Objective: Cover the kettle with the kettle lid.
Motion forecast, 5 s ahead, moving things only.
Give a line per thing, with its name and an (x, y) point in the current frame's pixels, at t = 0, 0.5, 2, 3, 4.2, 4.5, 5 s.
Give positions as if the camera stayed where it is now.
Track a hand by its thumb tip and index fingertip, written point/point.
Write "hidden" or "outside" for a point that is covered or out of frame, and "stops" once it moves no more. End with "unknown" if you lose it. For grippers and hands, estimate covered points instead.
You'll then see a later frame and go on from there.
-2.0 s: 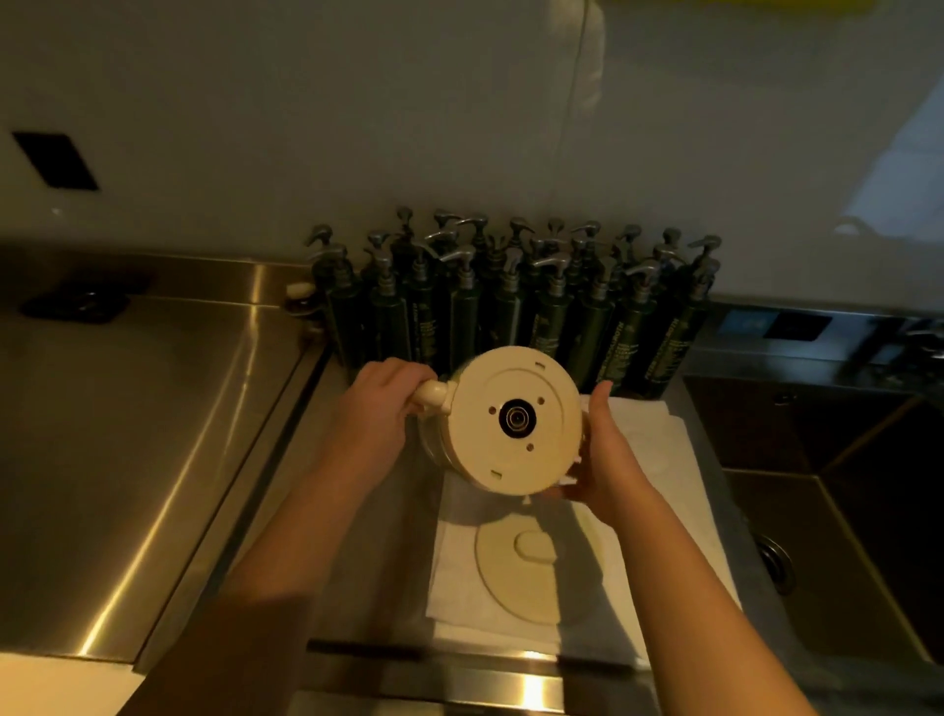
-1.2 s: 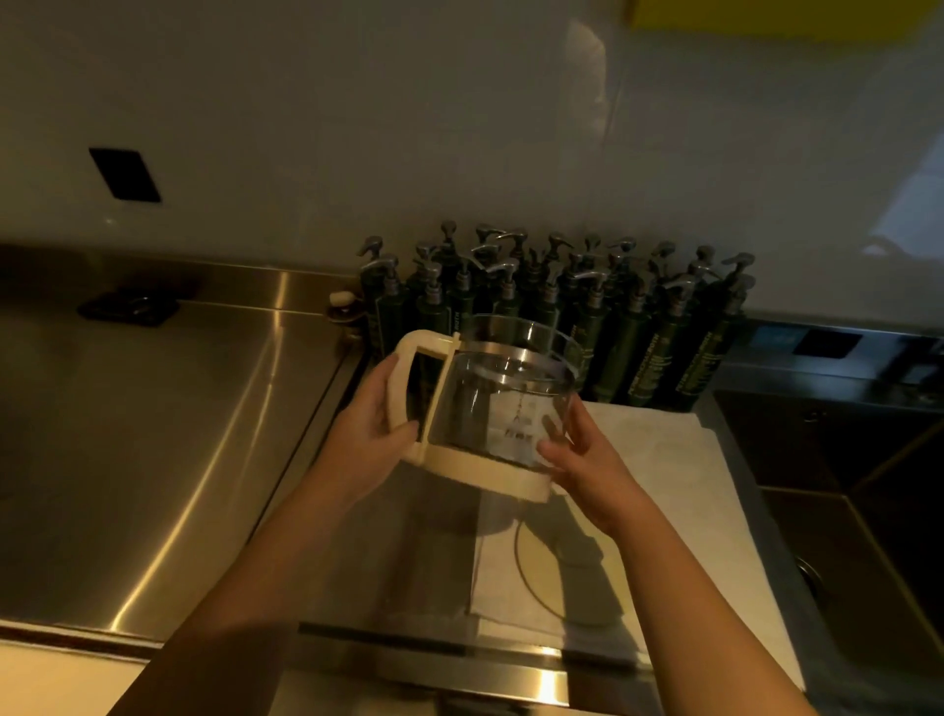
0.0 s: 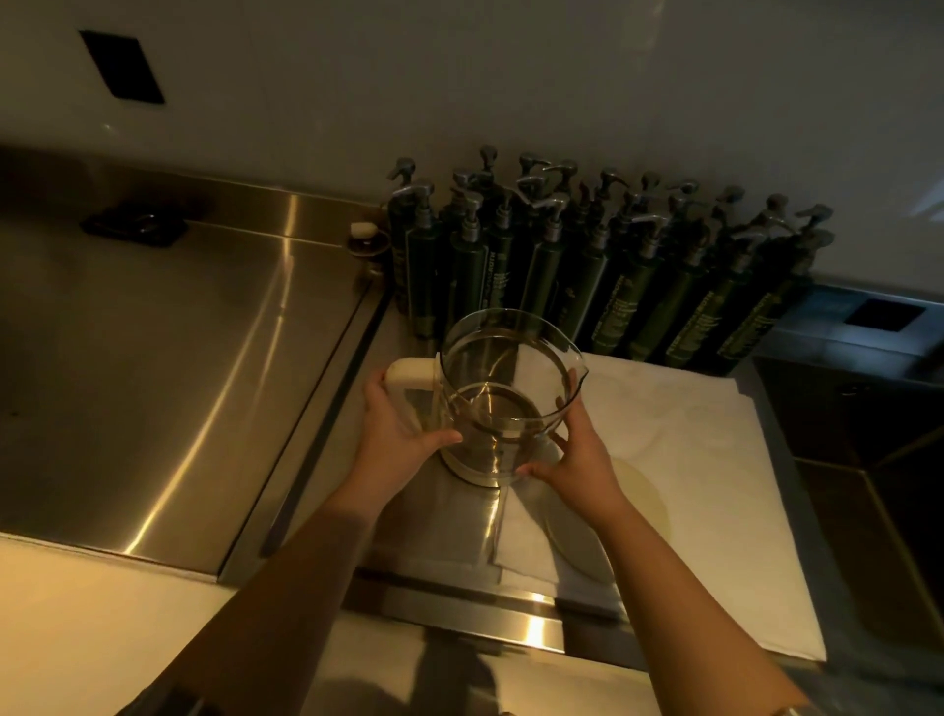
glass kettle with cream handle: (501, 399) (497, 401) (486, 418) (484, 421) (467, 399) (352, 403) outside
round cream kettle lid: (605, 517) (605, 517) (502, 348) (490, 364) (467, 333) (335, 331) outside
left hand: (467, 435)/(400, 360) (465, 435)/(395, 345) (482, 432)/(418, 354) (483, 432)/(418, 355) (466, 415)/(381, 344) (357, 421)/(238, 365) outside
right hand: (516, 466)/(567, 366) (535, 464)/(571, 401) (500, 351)/(499, 322) (500, 355)/(560, 297) (475, 411)/(523, 331) (370, 416)/(399, 317) outside

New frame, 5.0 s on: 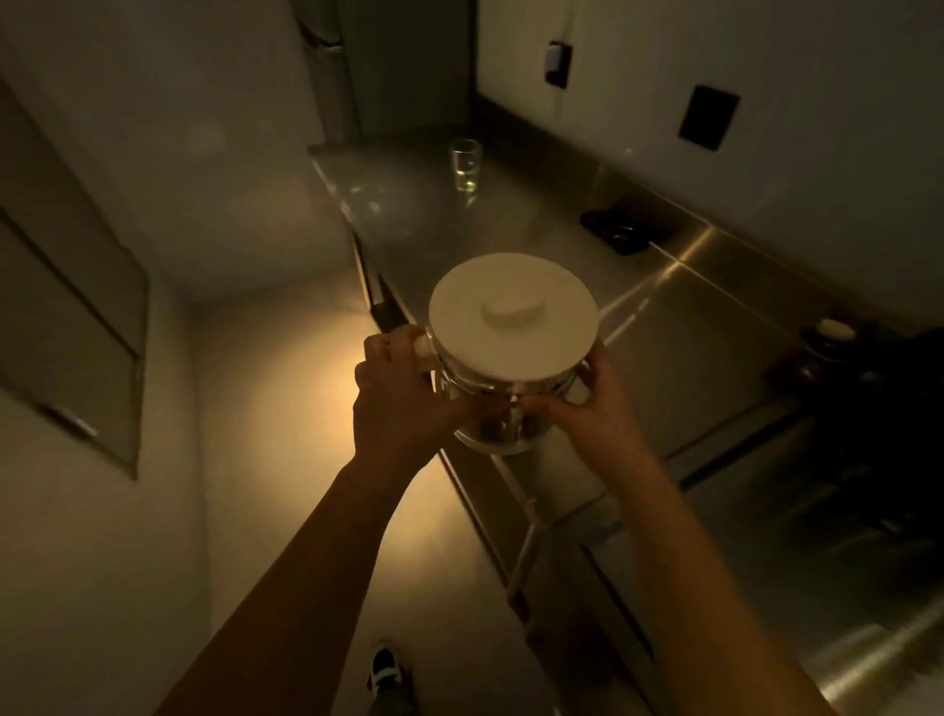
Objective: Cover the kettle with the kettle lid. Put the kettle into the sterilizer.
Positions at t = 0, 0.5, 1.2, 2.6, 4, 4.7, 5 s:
glass kettle with cream handle: (507, 387) (323, 284) (299, 192) (374, 134) stops
round cream kettle lid: (513, 316) (291, 214) (274, 133) (365, 88) stops
left hand: (492, 395)/(422, 329) (289, 273)/(230, 236) (272, 173)/(232, 150) (346, 105)/(338, 96) (334, 92)/(328, 83) (267, 85)/(254, 78) (233, 94)/(219, 87)
right hand: (520, 400)/(570, 316) (294, 267)/(327, 211) (276, 166)/(299, 131) (366, 115)/(384, 98) (362, 94)/(383, 81) (274, 81)/(283, 70) (246, 92)/(253, 82)

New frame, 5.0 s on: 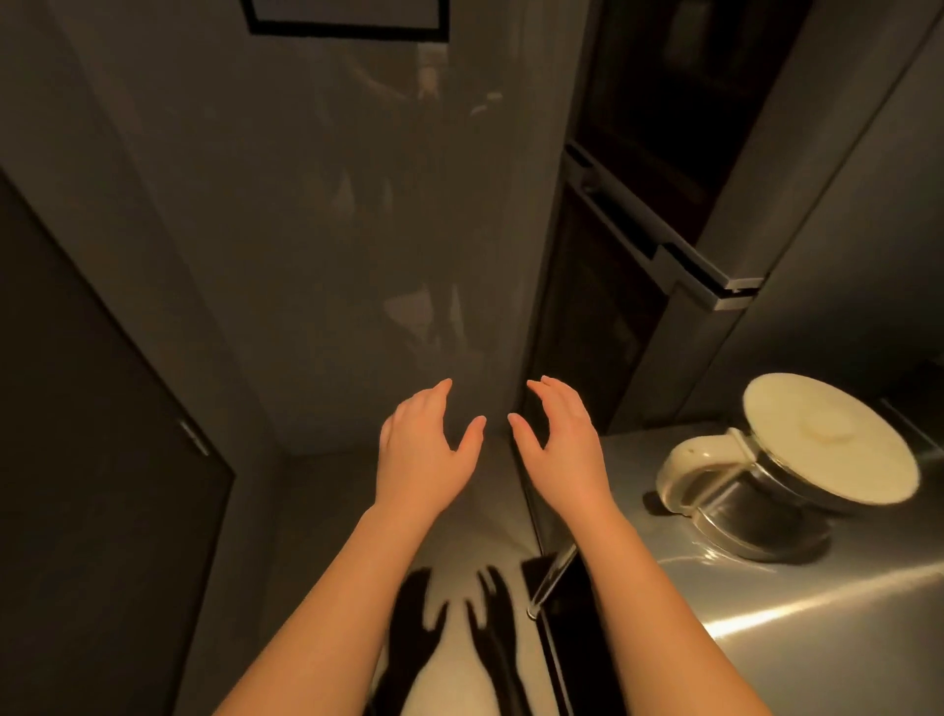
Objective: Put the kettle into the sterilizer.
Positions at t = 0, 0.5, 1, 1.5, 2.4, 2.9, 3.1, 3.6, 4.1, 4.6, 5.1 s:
steel-framed glass sterilizer door: (605, 340) (605, 340) (605, 340) (605, 340) (566, 318) (537, 318) (509, 319) (448, 323) (434, 334) (418, 361) (398, 382)
left hand: (481, 413)/(448, 371) (397, 311)/(388, 300) (483, 272)/(483, 259) (566, 222)/(570, 203) (598, 215)/(600, 212) (561, 221)/(563, 218) (526, 230)/(538, 216) (466, 217)/(503, 198) (436, 237)/(481, 234) (400, 263)/(468, 251) (382, 278)/(460, 281)
right hand: (512, 411)/(528, 373) (432, 328)/(450, 308) (506, 290)/(524, 277) (567, 226)/(587, 211) (599, 222)/(607, 217) (574, 228)/(577, 226) (551, 234)/(555, 230) (511, 208)/(535, 213) (501, 233)/(546, 235) (488, 257)/(530, 258) (484, 282)/(529, 275)

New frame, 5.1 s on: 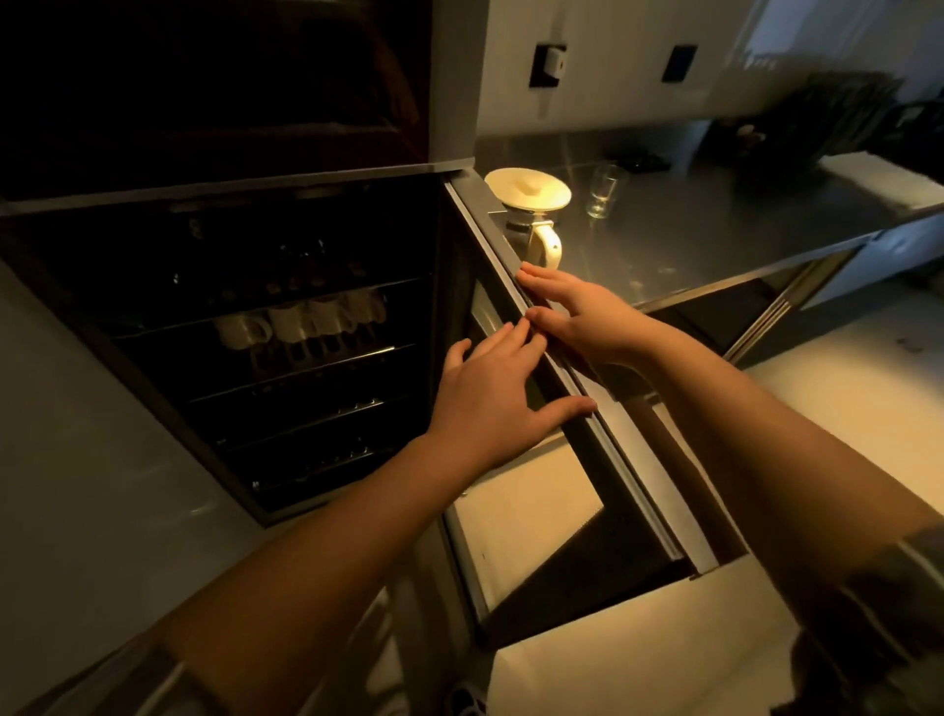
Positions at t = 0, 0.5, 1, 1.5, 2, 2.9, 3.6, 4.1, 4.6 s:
glass kettle with cream handle: (528, 230) (528, 230) (528, 230) (518, 236) (545, 257) (550, 267) stops
round cream kettle lid: (528, 189) (528, 189) (528, 189) (531, 177) (565, 193) (570, 201) (591, 150) (484, 168) (307, 225)
steel-framed glass sterilizer door: (538, 480) (546, 478) (435, 440) stops
left hand: (596, 391)/(549, 319) (562, 374)/(549, 319) (558, 207)/(556, 176) (551, 197)/(550, 204) (583, 226)/(587, 227) (558, 241)/(562, 188) (588, 194)/(575, 141) (492, 219)/(460, 153) (323, 283)/(273, 206)
right hand: (526, 307)/(511, 267) (527, 306)/(511, 269) (551, 230)/(563, 207) (538, 243)/(550, 240) (585, 260)/(596, 256) (565, 214)/(595, 192) (587, 173)/(628, 138) (489, 217)/(524, 136) (333, 275)/(350, 183)

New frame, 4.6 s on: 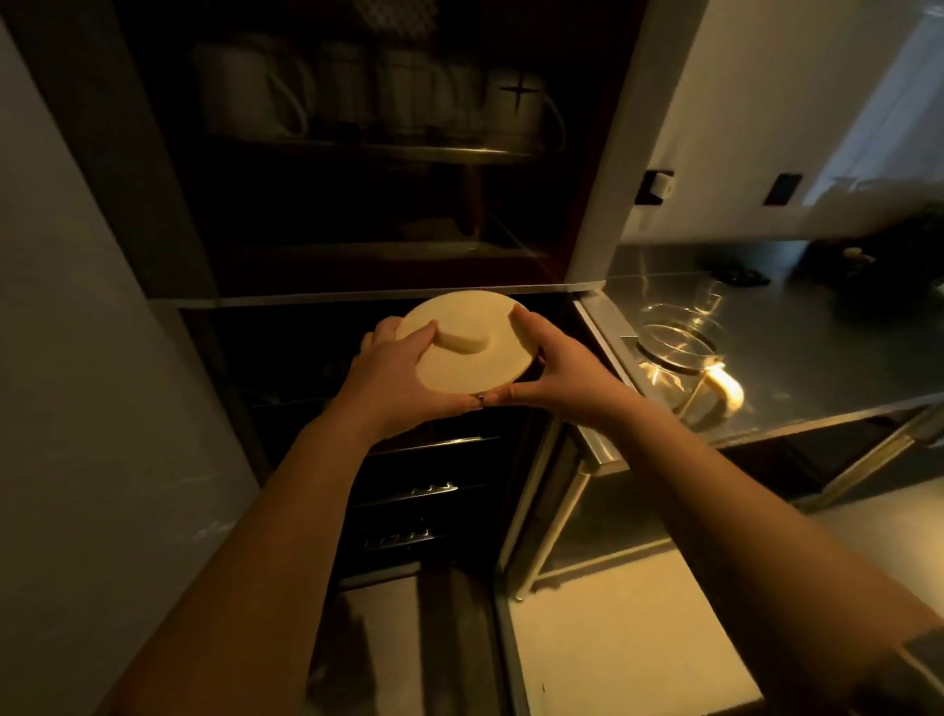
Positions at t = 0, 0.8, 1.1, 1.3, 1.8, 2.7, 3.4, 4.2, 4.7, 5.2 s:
round cream kettle lid: (466, 341) (369, 484) (369, 518) (372, 521) (361, 510) (350, 488) stops
left hand: (476, 399)/(435, 318) (384, 523)/(346, 463) (382, 550)/(350, 501) (380, 550)/(354, 507) (361, 532)/(349, 512) (355, 513)/(342, 487) (353, 521)/(345, 488) (366, 517)/(344, 495) (365, 482)/(339, 463) (531, 366)/(505, 323)
right hand: (490, 395)/(510, 306) (382, 525)/(397, 456) (379, 551)/(389, 494) (380, 550)/(390, 501) (367, 534)/(375, 501) (357, 508)/(363, 484) (358, 515)/(365, 484) (371, 516)/(379, 486) (392, 479)/(407, 442) (554, 350)/(582, 307)

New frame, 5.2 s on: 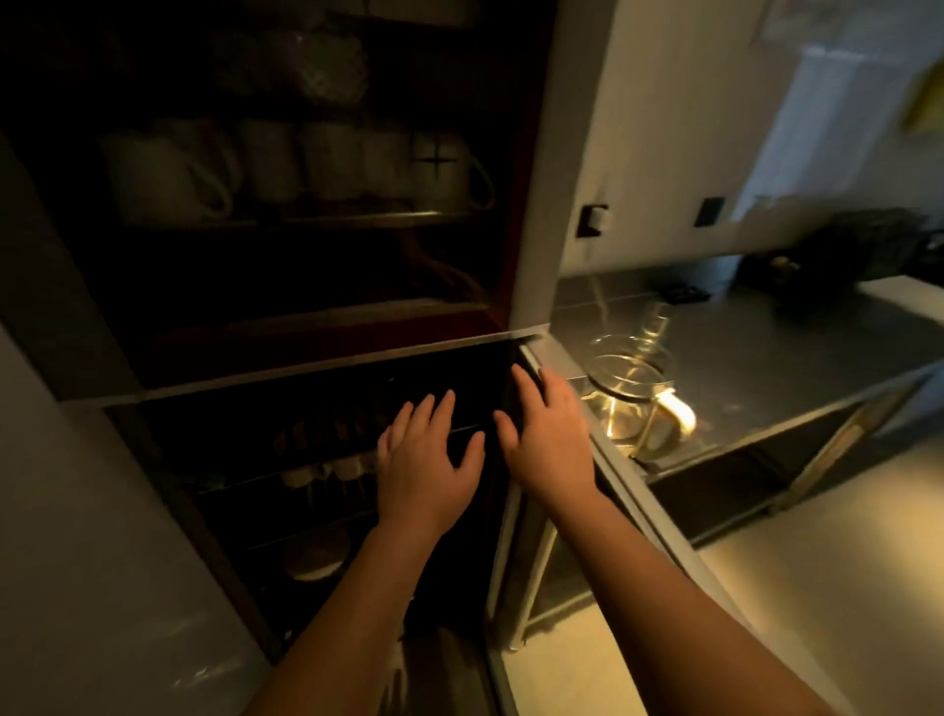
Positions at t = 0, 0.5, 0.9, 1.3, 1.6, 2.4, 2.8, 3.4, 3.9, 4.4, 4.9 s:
glass kettle with cream handle: (625, 396) (625, 396) (625, 396) (626, 382) (633, 381) (683, 292) (567, 304) (359, 485) (346, 555) (361, 596) (382, 604)
left hand: (477, 426)/(448, 383) (677, 388)/(625, 317) (679, 389)/(607, 336) (661, 389)/(586, 346) (662, 382)/(590, 340) (725, 297)/(613, 235) (617, 306)/(474, 239) (402, 489)/(276, 448) (378, 557)/(281, 542) (388, 596)/(314, 586) (401, 617)/(346, 589)
right hand: (498, 407)/(521, 360) (677, 375)/(701, 344) (660, 392)/(689, 372) (649, 402)/(661, 402) (656, 398)/(669, 398) (729, 314)/(743, 314) (620, 329)/(636, 319) (406, 501)/(420, 493) (382, 565)/(392, 554) (390, 604)/(397, 590) (410, 612)/(416, 599)

